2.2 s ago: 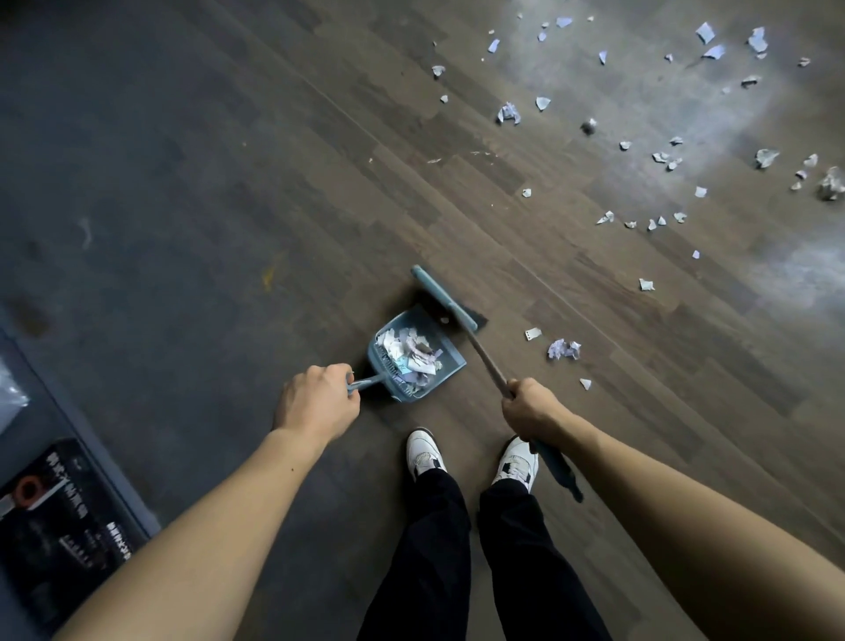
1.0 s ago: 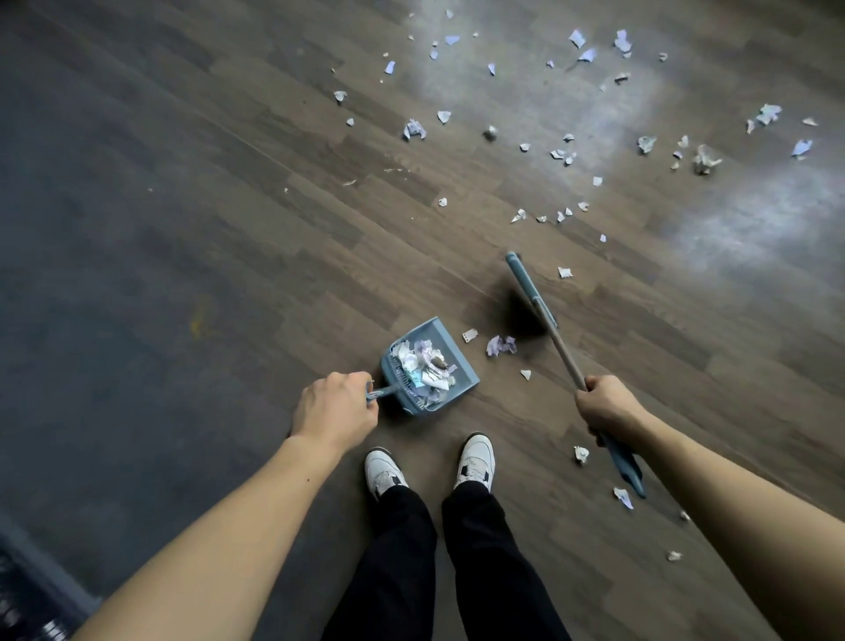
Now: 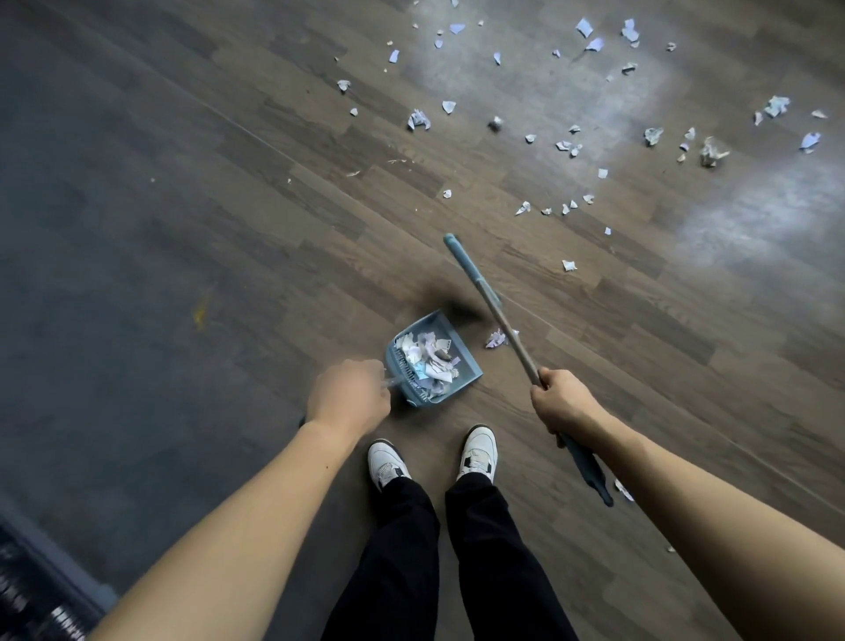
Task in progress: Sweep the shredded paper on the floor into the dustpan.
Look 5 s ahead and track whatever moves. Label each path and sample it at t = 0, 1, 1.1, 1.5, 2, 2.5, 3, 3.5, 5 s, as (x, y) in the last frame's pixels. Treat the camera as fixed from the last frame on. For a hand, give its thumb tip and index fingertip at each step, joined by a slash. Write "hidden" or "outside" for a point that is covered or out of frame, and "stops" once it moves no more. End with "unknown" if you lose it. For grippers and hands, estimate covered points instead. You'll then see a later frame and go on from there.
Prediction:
blue long-handled dustpan: (433, 359) (431, 366) (428, 369) (452, 391) (544, 442) (565, 452) (536, 471) (537, 477) (711, 634)
blue broom with metal handle: (520, 352) (495, 389) (493, 391) (582, 406) (671, 445) (651, 476) (577, 498) (600, 526) outside
pile of shredded paper: (428, 359) (426, 366) (424, 371) (449, 389) (540, 440) (560, 452) (533, 469) (535, 479) (705, 637)
left hand: (379, 383)/(377, 376) (380, 385)/(378, 378) (380, 386)/(376, 378) (397, 410)/(396, 405) (488, 466)/(481, 459) (509, 477)/(502, 467) (492, 481)/(483, 470) (491, 475)/(480, 465) outside
right hand: (541, 391)/(531, 394) (522, 427)/(510, 433) (519, 428)/(509, 435) (601, 452)/(588, 453) (691, 496)/(674, 490) (677, 517)/(673, 528) (601, 540)/(594, 541) (622, 566)/(626, 585) outside

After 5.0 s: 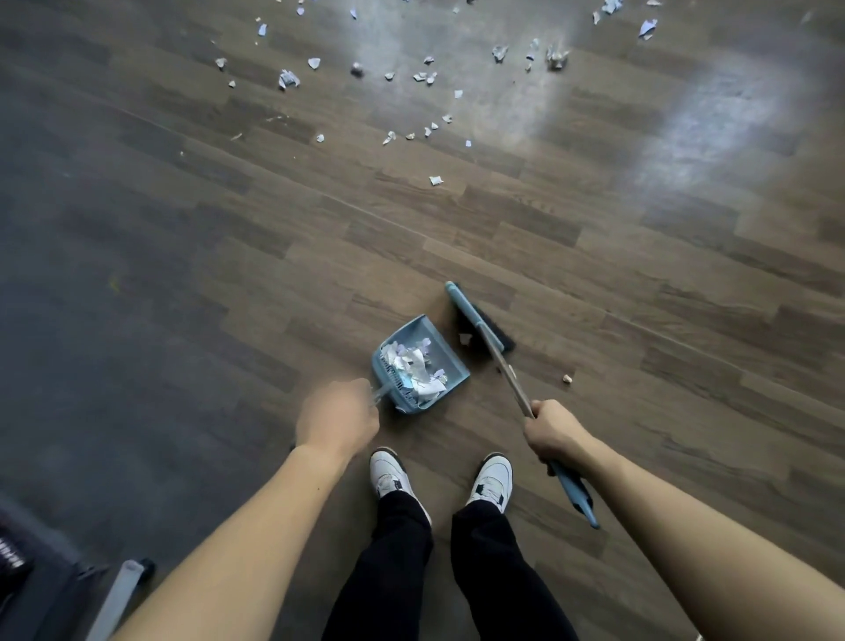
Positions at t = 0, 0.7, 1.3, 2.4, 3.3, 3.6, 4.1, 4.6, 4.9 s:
blue long-handled dustpan: (419, 366) (409, 378) (446, 422) (434, 430) (608, 488) (605, 490) (601, 504) (601, 519) (614, 542)
blue broom with metal handle: (512, 383) (513, 385) (557, 447) (504, 460) (743, 439) (702, 463) (687, 478) (681, 509) (739, 506)
pile of shredded paper: (413, 369) (403, 382) (440, 424) (429, 434) (601, 493) (600, 495) (597, 509) (596, 524) (607, 548)
left hand: (367, 399)/(363, 396) (345, 408)/(343, 405) (389, 436)/(388, 426) (387, 439)/(386, 429) (564, 532)/(553, 525) (562, 548)/(552, 541) (565, 554)/(552, 545) (566, 564)/(553, 552) (551, 604)/(544, 598)
right hand: (539, 425)/(526, 426) (536, 422)/(527, 430) (575, 494)/(562, 493) (528, 500)/(521, 511) (782, 485)/(763, 479) (741, 505)/(722, 503) (731, 515)/(717, 521) (724, 546)/(714, 554) (780, 552)/(755, 543)

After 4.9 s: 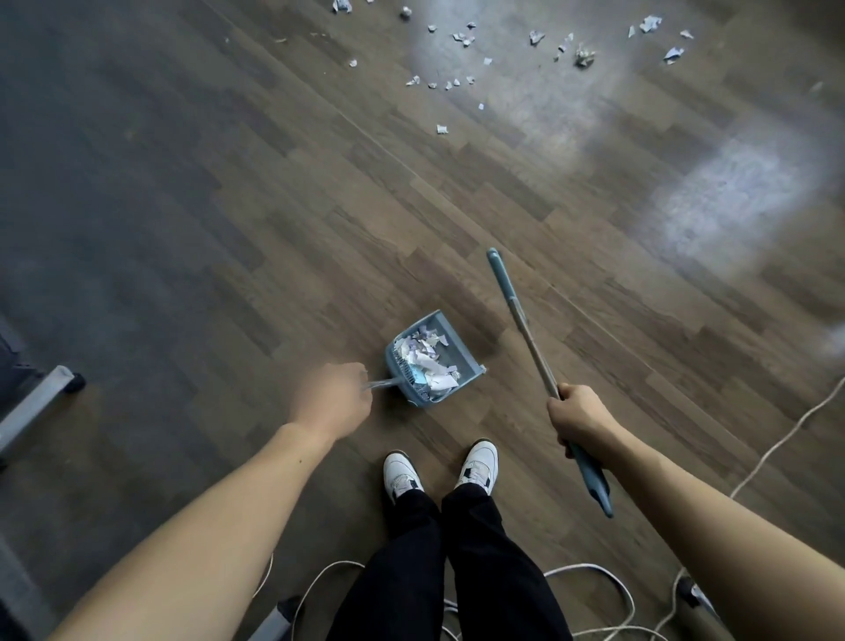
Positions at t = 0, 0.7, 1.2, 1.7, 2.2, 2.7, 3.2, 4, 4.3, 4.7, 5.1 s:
blue long-handled dustpan: (432, 359) (418, 390) (410, 389) (404, 391) (399, 394) (404, 284) (428, 141) (382, 2) outside outside outside
blue broom with metal handle: (543, 369) (501, 415) (489, 398) (476, 394) (464, 405) (490, 299) (522, 169) (474, 39) (477, 17) (478, 17) (464, 19)
pile of shredded paper: (425, 362) (411, 393) (404, 392) (399, 394) (394, 396) (400, 285) (423, 142) (378, 4) outside outside outside
left hand: (364, 384)/(362, 383) (361, 411)/(359, 404) (355, 411)/(353, 406) (356, 412)/(353, 406) (345, 420)/(354, 410) (353, 311)/(352, 308) (378, 161)/(373, 161) (353, 19)/(352, 26) (369, 5)/(364, 14) outside/(372, 2) outside
right hand: (557, 404)/(546, 402) (520, 454)/(510, 460) (504, 432)/(494, 434) (496, 428)/(485, 432) (492, 444)/(480, 453) (511, 336)/(501, 345) (540, 195)/(526, 206) (482, 53)/(480, 68) (489, 32)/(487, 45) (495, 30)/(493, 45) (489, 21)/(479, 39)

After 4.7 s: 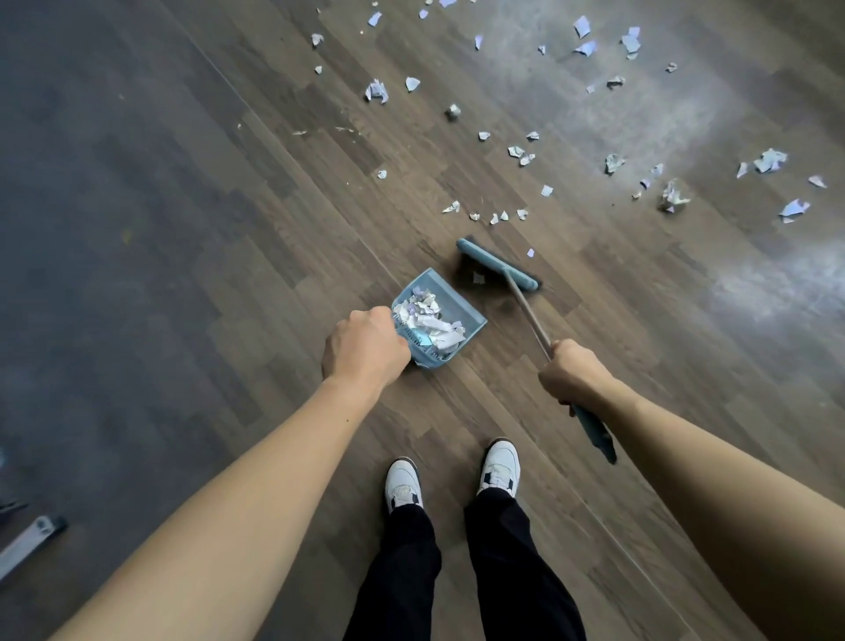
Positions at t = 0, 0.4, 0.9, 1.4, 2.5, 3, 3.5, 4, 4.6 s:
blue long-handled dustpan: (436, 319) (435, 321) (417, 320) (431, 297) (537, 255) (519, 255) (496, 250) (489, 249) (481, 256)
blue broom with metal handle: (536, 328) (515, 351) (485, 354) (574, 302) (628, 299) (611, 280) (572, 282) (575, 264) (562, 279)
pile of shredded paper: (429, 322) (433, 322) (415, 322) (424, 300) (530, 258) (513, 258) (489, 253) (484, 251) (475, 260)
left hand: (391, 331)/(386, 330) (394, 328)/(387, 326) (371, 327)/(365, 327) (385, 308)/(381, 302) (486, 264)/(479, 267) (462, 274)/(455, 272) (449, 268)/(442, 267) (443, 263)/(437, 264) (438, 269)/(430, 265)
right hand: (558, 374)/(552, 367) (550, 386)/(533, 380) (513, 392)/(503, 384) (592, 346)/(584, 345) (669, 339)/(648, 334) (635, 323)/(622, 316) (610, 325)/(594, 319) (604, 297)/(594, 298) (590, 309)/(578, 313)

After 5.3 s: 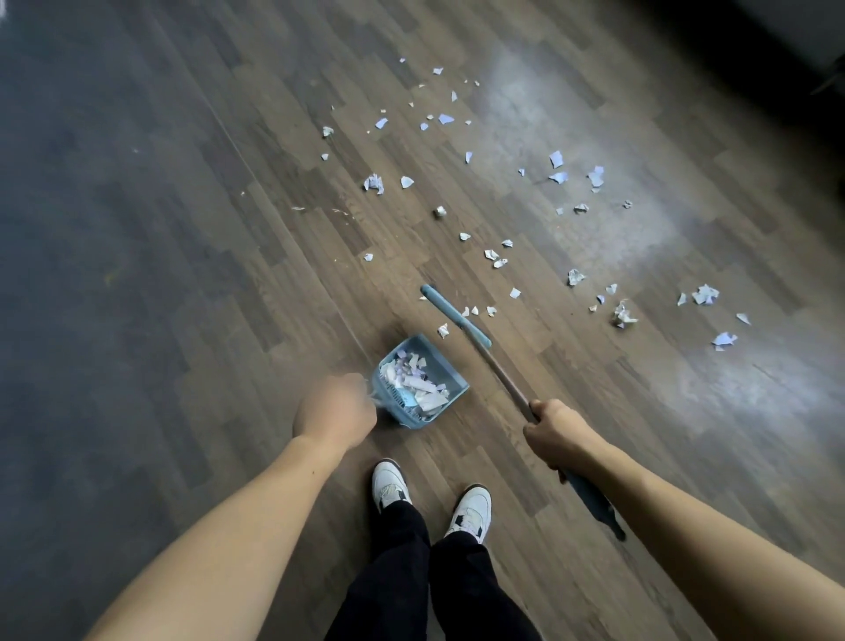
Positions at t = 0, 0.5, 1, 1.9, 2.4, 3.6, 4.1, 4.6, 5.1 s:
blue long-handled dustpan: (417, 382) (379, 334) (366, 318) (384, 337) (383, 342) (469, 297) (486, 295) (475, 293) (477, 288)
blue broom with metal handle: (510, 386) (481, 322) (445, 307) (451, 359) (468, 362) (578, 297) (551, 326) (536, 312) (546, 301)
pile of shredded paper: (413, 383) (373, 337) (360, 321) (380, 336) (379, 343) (464, 298) (481, 295) (471, 293) (473, 288)
left hand: (363, 393)/(361, 388) (333, 342)/(331, 338) (321, 321)/(319, 320) (340, 334)/(336, 329) (329, 350)/(327, 347) (424, 305)/(419, 307) (428, 309)/(425, 311) (427, 307)/(422, 309) (435, 302)/(429, 303)
right hand: (535, 427)/(524, 420) (502, 355)/(494, 360) (466, 337)/(465, 340) (474, 391)/(467, 394) (488, 392)/(478, 389) (600, 325)/(590, 329) (583, 349)/(569, 352) (561, 338)/(548, 340) (573, 329)/(557, 331)

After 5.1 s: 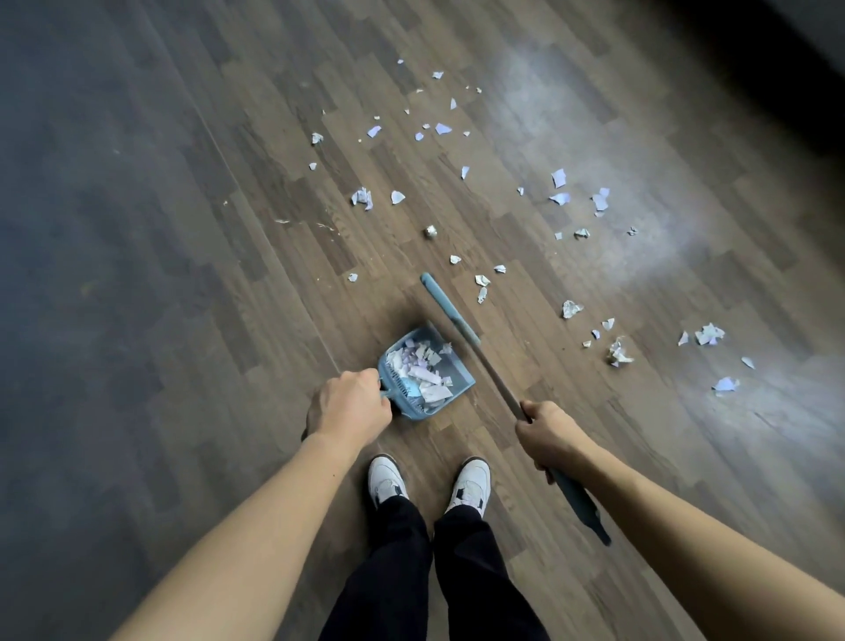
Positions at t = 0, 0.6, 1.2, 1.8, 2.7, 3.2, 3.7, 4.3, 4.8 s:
blue long-handled dustpan: (425, 373) (397, 377) (422, 309) (457, 263) (455, 276) (445, 282) (411, 283) (336, 212) (348, 163)
blue broom with metal handle: (502, 389) (474, 395) (529, 318) (548, 244) (507, 316) (509, 295) (475, 295) (441, 216) (449, 177)
pile of shredded paper: (420, 373) (392, 378) (415, 308) (452, 265) (452, 277) (439, 283) (405, 284) (332, 213) (345, 164)
left hand: (375, 390)/(371, 386) (364, 392)/(359, 384) (378, 322)/(374, 320) (411, 277)/(407, 280) (415, 281)/(408, 283) (405, 285)/(399, 289) (369, 288)/(365, 287) (291, 220)/(289, 223) (298, 162)/(297, 166)
right hand: (527, 427)/(512, 422) (500, 430)/(487, 421) (550, 351)/(536, 355) (573, 272)/(561, 274) (544, 343)/(529, 348) (536, 323)/(522, 325) (503, 322)/(492, 327) (456, 239)/(448, 249) (464, 199)/(459, 206)

